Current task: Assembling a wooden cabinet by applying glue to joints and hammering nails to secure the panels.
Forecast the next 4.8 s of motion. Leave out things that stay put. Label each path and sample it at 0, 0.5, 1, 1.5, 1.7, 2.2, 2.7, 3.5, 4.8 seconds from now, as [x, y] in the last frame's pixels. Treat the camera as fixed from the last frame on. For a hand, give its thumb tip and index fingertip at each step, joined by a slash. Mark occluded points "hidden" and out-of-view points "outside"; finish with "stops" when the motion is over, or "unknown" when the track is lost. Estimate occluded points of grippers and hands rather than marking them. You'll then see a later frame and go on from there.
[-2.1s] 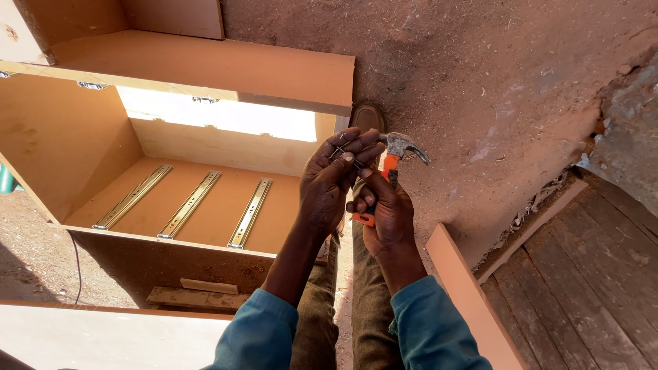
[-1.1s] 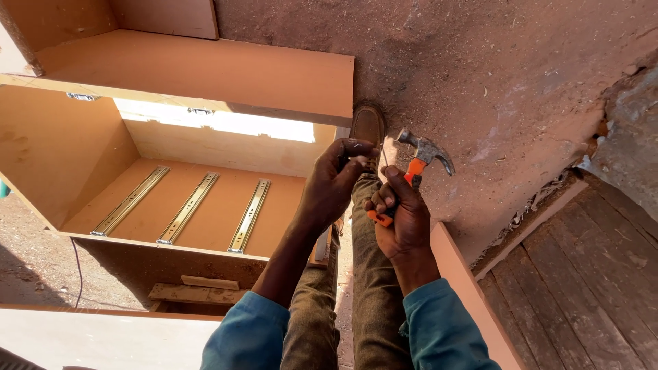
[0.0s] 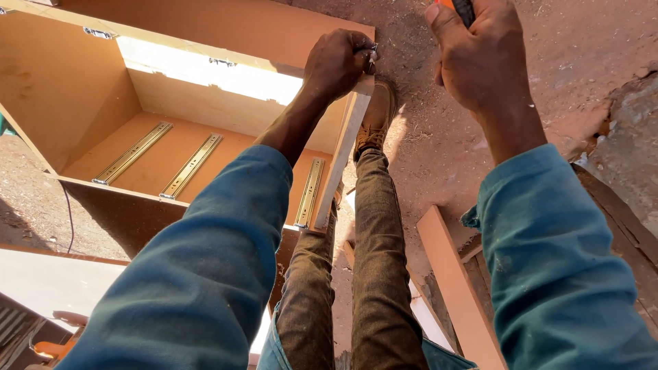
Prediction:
claw hammer with orange and black handle: [452, 5] [427, 25] [408, 40] [439, 110] [413, 134] [403, 124] [399, 120] [423, 51] outside
left hand: [368, 51]/[374, 63] [368, 54]/[373, 67] [370, 56]/[373, 65] [363, 74]/[345, 90] [375, 115]/[343, 100] [367, 122]/[363, 104] [365, 116]/[360, 104] [349, 41]/[357, 61] [346, 58]/[358, 70]
right hand: [433, 8]/outside outside/[454, 23] [421, 45]/[423, 19] [436, 122]/[444, 107] [410, 143]/[418, 132] [391, 136]/[403, 119] [388, 133]/[400, 115] [426, 74]/[434, 43] outside

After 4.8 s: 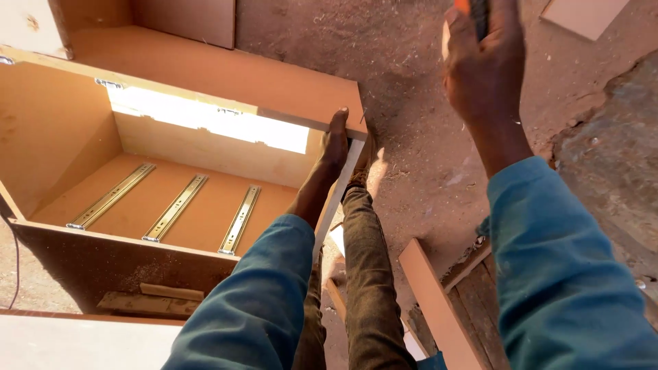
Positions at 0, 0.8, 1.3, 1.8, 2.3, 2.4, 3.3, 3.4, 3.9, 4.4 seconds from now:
claw hammer with orange and black handle: [471, 8] [388, 103] [465, 28] [371, 112] [431, 63] [457, 65] [379, 241] [356, 244] [334, 271] [293, 236]
thin steel nail: hidden hidden hidden hidden hidden hidden [270, 252] [270, 258] [316, 269] [327, 280]
left hand: [347, 108]/[355, 117] [347, 96]/[346, 108] [347, 91]/[349, 98] [343, 99]/[350, 99] [350, 102]/[361, 106] [347, 101]/[355, 101] [260, 240]/[267, 233] [261, 252]/[263, 240] [321, 273]/[317, 266] [334, 283]/[329, 274]
right hand: [446, 34]/[452, 3] [392, 124]/[390, 95] [392, 118]/[386, 100] [384, 126]/[385, 93] [422, 92]/[434, 53] [421, 110]/[432, 76] [375, 255]/[377, 229] [358, 259]/[357, 234] [338, 287]/[333, 258] [315, 251]/[309, 247]

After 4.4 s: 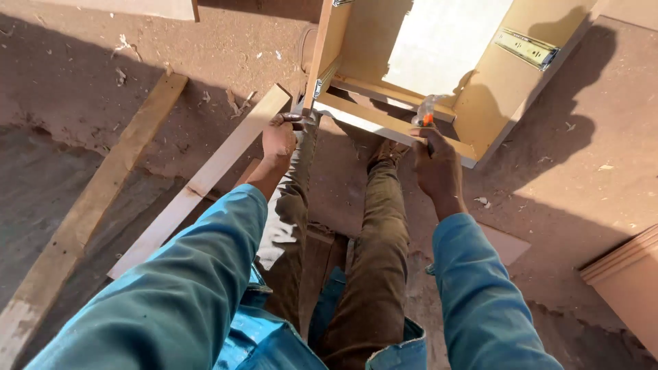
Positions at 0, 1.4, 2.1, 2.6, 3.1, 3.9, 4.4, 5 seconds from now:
claw hammer with orange and black handle: [427, 121] [382, 117] [410, 121] [391, 137] [391, 138] [395, 135] [387, 129] [305, 134]
thin steel nail: [293, 120] hidden hidden hidden hidden [329, 145] [307, 122] [315, 121]
left hand: [293, 130]/[303, 122] [346, 115]/[333, 116] [352, 109]/[327, 120] [353, 113]/[334, 121] [345, 122]/[330, 123] [331, 143]/[331, 135] [308, 120]/[308, 113] [316, 121]/[319, 114]
right hand: [414, 148]/[410, 136] [384, 150]/[382, 129] [408, 156]/[406, 123] [396, 168]/[397, 142] [388, 158]/[391, 134] [394, 148]/[394, 130] [383, 145]/[385, 123] [315, 151]/[310, 124]

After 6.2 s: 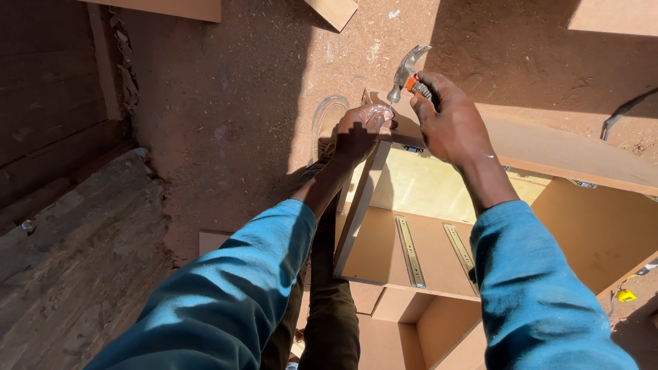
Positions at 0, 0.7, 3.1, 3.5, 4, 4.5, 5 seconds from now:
claw hammer with orange and black handle: [413, 84] [546, 2] [363, 302] [369, 311] [360, 300] [414, 242] [432, 66]
left hand: [384, 113]/[391, 112] [382, 115]/[388, 113] [395, 130]/[389, 127] [398, 158]/[366, 118] [388, 154]/[370, 124] [387, 156]/[374, 128] [392, 152]/[381, 127]
right hand: [420, 90]/[417, 68] [431, 51]/[435, 9] outside/[376, 349] [364, 338]/[373, 314] [355, 326]/[365, 303] [413, 271]/[424, 243] [436, 92]/[446, 57]

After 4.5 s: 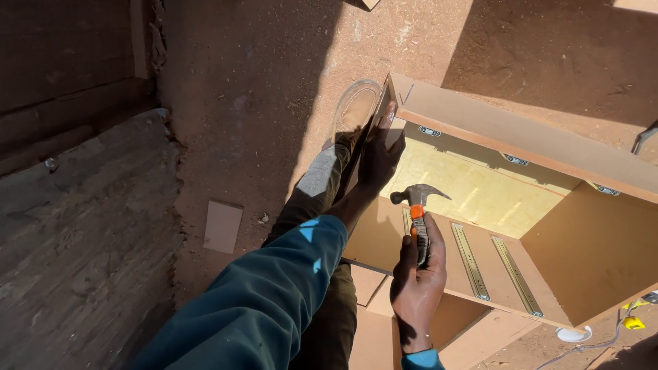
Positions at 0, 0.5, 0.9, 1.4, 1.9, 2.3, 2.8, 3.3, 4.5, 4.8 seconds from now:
claw hammer with orange and black handle: [416, 213] [456, 33] outside outside [436, 56] [439, 49] outside [428, 56] outside [450, 2]
left hand: [400, 134]/[391, 105] [406, 131]/[399, 104] [404, 136]/[392, 101] [405, 135]/[391, 99] [404, 133]/[393, 99] [406, 133]/[393, 101] [405, 134]/[392, 108] [403, 133]/[392, 101] [405, 138]/[383, 113] [412, 140]/[379, 118]
right hand: [412, 240]/[426, 216] [457, 59]/[471, 25] outside [475, 23]/outside [447, 67]/[446, 45] [454, 50]/[453, 31] outside [438, 65]/[436, 45] [481, 5]/outside [460, 26]/[454, 3]

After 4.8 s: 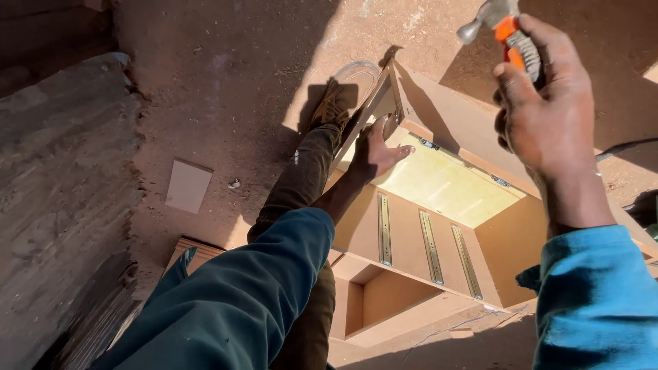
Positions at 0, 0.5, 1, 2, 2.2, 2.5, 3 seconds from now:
claw hammer with orange and black handle: [507, 30] [442, 100] [462, 63] [511, 141] [500, 183] [480, 221] [401, 271]
left hand: [414, 141]/[381, 107] [403, 148]/[389, 119] [401, 142]/[391, 119] [410, 145]/[390, 129] [407, 125]/[389, 117] [404, 134]/[389, 103] [393, 148]/[384, 145]
right hand: [511, 61]/[511, 32] [436, 127]/[440, 89] [475, 86]/[486, 41] [493, 164]/[521, 138] [483, 200]/[511, 178] [462, 239]/[486, 219] [393, 285]/[406, 267]

